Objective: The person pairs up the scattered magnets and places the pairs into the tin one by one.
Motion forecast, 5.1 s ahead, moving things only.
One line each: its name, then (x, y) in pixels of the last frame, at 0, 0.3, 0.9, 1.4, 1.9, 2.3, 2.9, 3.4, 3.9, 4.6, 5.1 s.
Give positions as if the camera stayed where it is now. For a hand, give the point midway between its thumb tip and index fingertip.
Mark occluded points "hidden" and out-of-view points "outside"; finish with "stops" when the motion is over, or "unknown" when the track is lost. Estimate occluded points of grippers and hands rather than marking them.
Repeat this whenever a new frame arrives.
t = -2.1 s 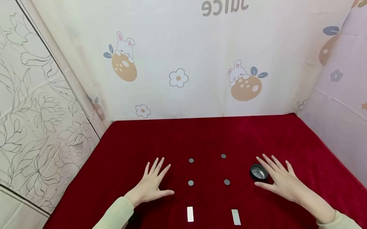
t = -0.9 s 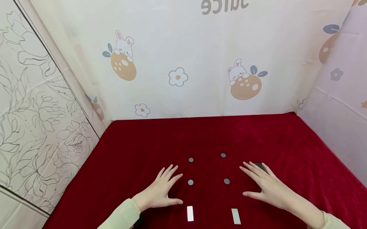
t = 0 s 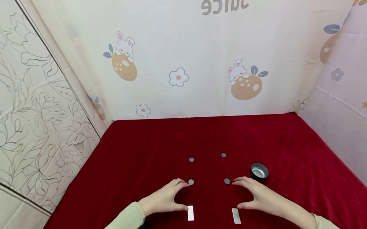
silver rectangular bar magnet: (190, 213) (190, 213) (190, 213) (190, 213) (191, 214) (191, 214) (195, 211) (200, 210) (203, 210) (205, 211) (209, 210)
silver rectangular bar magnet: (236, 216) (236, 216) (236, 216) (236, 216) (236, 216) (236, 215) (232, 212) (226, 210) (221, 210) (217, 211) (215, 211)
left hand: (195, 198) (196, 203) (199, 213) (197, 217) (197, 216) (196, 217) (202, 214) (206, 213) (209, 212) (212, 214) (216, 214)
right hand: (241, 197) (241, 203) (241, 214) (242, 219) (243, 218) (243, 218) (240, 216) (234, 213) (229, 214) (224, 215) (223, 215)

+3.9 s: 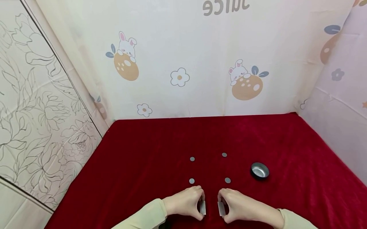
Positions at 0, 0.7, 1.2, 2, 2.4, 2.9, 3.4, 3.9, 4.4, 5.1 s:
silver rectangular bar magnet: (203, 208) (206, 209) (210, 209) (211, 209) (211, 201) (219, 189) (228, 178) (239, 172) (248, 169) (254, 169)
silver rectangular bar magnet: (221, 209) (217, 210) (215, 209) (216, 211) (217, 203) (224, 189) (234, 178) (245, 171) (253, 168) (259, 168)
left hand: (209, 211) (212, 213) (216, 212) (217, 207) (217, 199) (225, 187) (234, 176) (245, 169) (253, 167) (260, 167)
right hand: (229, 212) (225, 214) (223, 213) (226, 196) (245, 176) (261, 169) (266, 168) stops

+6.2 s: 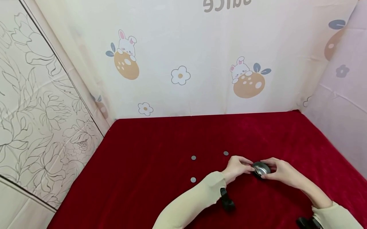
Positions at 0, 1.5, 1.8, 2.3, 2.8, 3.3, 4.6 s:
small gray disc magnet: (193, 180) (193, 180) (193, 180) (193, 180) (193, 180) (194, 180) (204, 178)
small gray disc magnet: (229, 179) (229, 179) (229, 179) (229, 179) (229, 179) (229, 179) (219, 178)
left hand: (261, 167) (222, 172) (215, 176) (206, 180) (203, 183) (202, 183) (212, 182)
right hand: (267, 170) (245, 170) (241, 173) (237, 178) (233, 181) (234, 181) (225, 180)

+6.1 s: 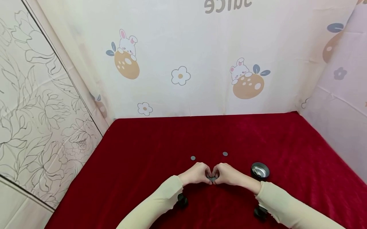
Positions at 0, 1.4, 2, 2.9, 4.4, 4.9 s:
small gray disc magnet: (210, 179) (211, 179) (212, 179) (223, 173) (248, 166) hidden
small gray disc magnet: (213, 179) (215, 180) (215, 180) (227, 174) (252, 167) hidden
left hand: (218, 182) (221, 183) (223, 184) (235, 177) (258, 169) (267, 169)
right hand: (220, 181) (251, 170) (267, 169) (270, 170) stops

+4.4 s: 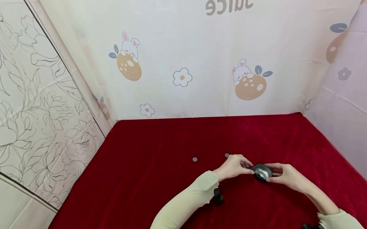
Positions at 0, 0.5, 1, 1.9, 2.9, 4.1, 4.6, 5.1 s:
left hand: (260, 171) (269, 170) (272, 171) (255, 166) (228, 159) (204, 158) stops
right hand: (272, 173) (272, 173) (272, 173) (268, 169) (247, 159) (234, 155) stops

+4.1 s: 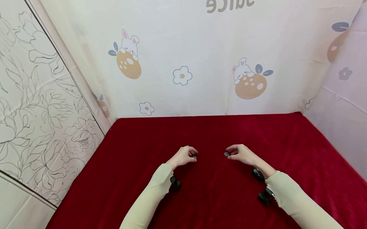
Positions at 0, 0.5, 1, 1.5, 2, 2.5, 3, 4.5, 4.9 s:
small gray disc magnet: (194, 157) (195, 158) (195, 157) (198, 158) (204, 160) (206, 161) (208, 162) (211, 161) (211, 161)
small gray disc magnet: (227, 154) (227, 154) (227, 155) (224, 156) (220, 158) (217, 160) (214, 162) stops
left hand: (203, 157) (202, 160) (203, 160) (206, 160) (212, 162) (215, 163) (216, 164) (221, 164) (221, 165)
right hand: (234, 154) (232, 157) (232, 156) (230, 158) (226, 160) (223, 162) (220, 163) (232, 160) (242, 160)

